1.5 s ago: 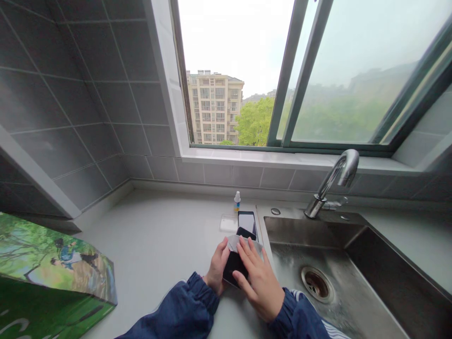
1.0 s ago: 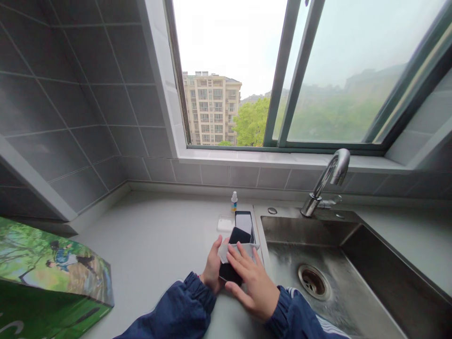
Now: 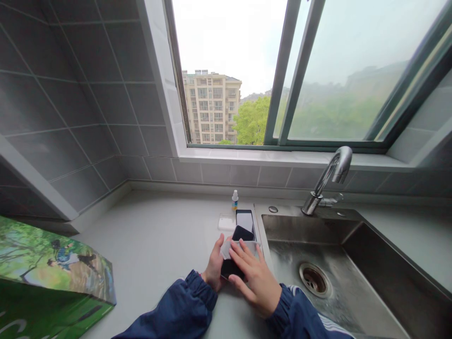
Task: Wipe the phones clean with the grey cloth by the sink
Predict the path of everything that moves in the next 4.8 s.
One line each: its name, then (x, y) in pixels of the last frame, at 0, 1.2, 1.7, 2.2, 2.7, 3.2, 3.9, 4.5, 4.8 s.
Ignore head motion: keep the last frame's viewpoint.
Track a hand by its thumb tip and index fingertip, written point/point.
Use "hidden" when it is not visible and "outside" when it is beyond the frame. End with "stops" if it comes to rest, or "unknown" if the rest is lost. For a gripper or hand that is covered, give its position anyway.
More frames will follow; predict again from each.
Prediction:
black-screened phone with pinkish edge: (237, 254) (237, 255) (239, 264) (240, 258) (236, 251) (231, 251) (231, 246) (241, 265) (241, 265)
grey cleaning cloth: (238, 249) (237, 250) (251, 238) (243, 243) (236, 256) (226, 269) (226, 260) (251, 238) (250, 239)
left hand: (225, 234)/(243, 233) (227, 234)/(244, 234) (234, 242)/(250, 239) (230, 238)/(249, 239) (219, 232)/(237, 233) (216, 230)/(242, 231) (216, 231)/(240, 229) (235, 247)/(249, 238) (234, 245)/(250, 238)
right hand: (233, 277)/(227, 250) (229, 287)/(226, 252) (239, 263)/(244, 236) (235, 270)/(234, 241) (225, 297)/(220, 264) (230, 290)/(222, 282) (224, 309)/(217, 266) (242, 258)/(247, 233) (240, 261)/(243, 235)

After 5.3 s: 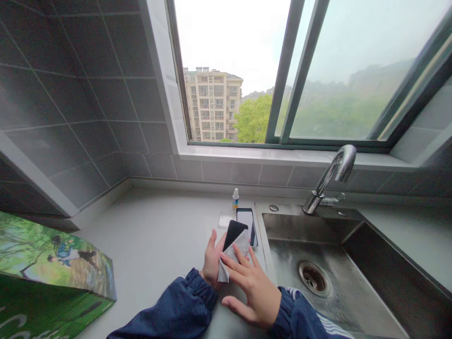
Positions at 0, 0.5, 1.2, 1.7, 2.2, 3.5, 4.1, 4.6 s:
black-screened phone with pinkish edge: (234, 247) (242, 269) (230, 245) (240, 267) (237, 256) (241, 267) (236, 253) (232, 250)
grey cleaning cloth: (233, 254) (254, 236) (234, 250) (248, 234) (240, 246) (244, 234) (236, 254) (235, 259)
left hand: (217, 229)/(239, 228) (236, 244)/(253, 241) (217, 229)/(236, 226) (233, 239)/(249, 239) (226, 233)/(248, 235) (235, 238)/(249, 238) (220, 229)/(245, 234) (214, 228)/(240, 229)
right hand: (225, 304)/(218, 264) (248, 253)/(251, 229) (235, 276)/(228, 254) (245, 256)/(249, 230) (230, 292)/(224, 257) (242, 258)/(245, 232) (228, 305)/(219, 267) (237, 291)/(224, 278)

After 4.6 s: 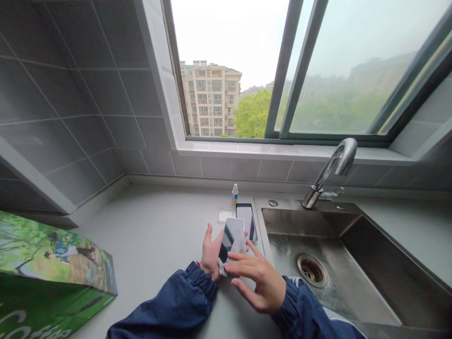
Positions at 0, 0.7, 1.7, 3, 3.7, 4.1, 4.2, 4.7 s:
black-screened phone with pinkish edge: (232, 244) (234, 243) (242, 259) (240, 248) (234, 241) (241, 249) stops
grey cleaning cloth: (234, 253) (234, 235) (244, 232) (252, 226) (236, 229) (242, 223) (244, 222) (248, 223)
left hand: (214, 223)/(240, 224) (219, 224)/(240, 224) (243, 240)/(253, 235) (235, 233)/(245, 226) (228, 230)/(240, 227) (235, 235)/(244, 226) (236, 237)/(246, 228) (237, 239)/(247, 229)
right hand: (237, 284)/(224, 271) (241, 260)/(236, 237) (243, 257)/(239, 235) (258, 239)/(254, 224) (240, 263)/(236, 236) (244, 254)/(247, 227) (247, 251)/(250, 225) (249, 249)/(252, 223)

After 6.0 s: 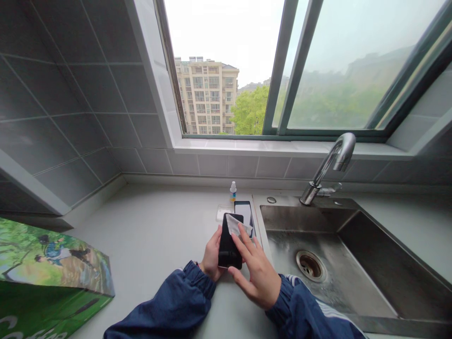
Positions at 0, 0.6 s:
grey cleaning cloth: (237, 226) (227, 234)
left hand: (224, 226)/(240, 225) (214, 222)/(232, 219)

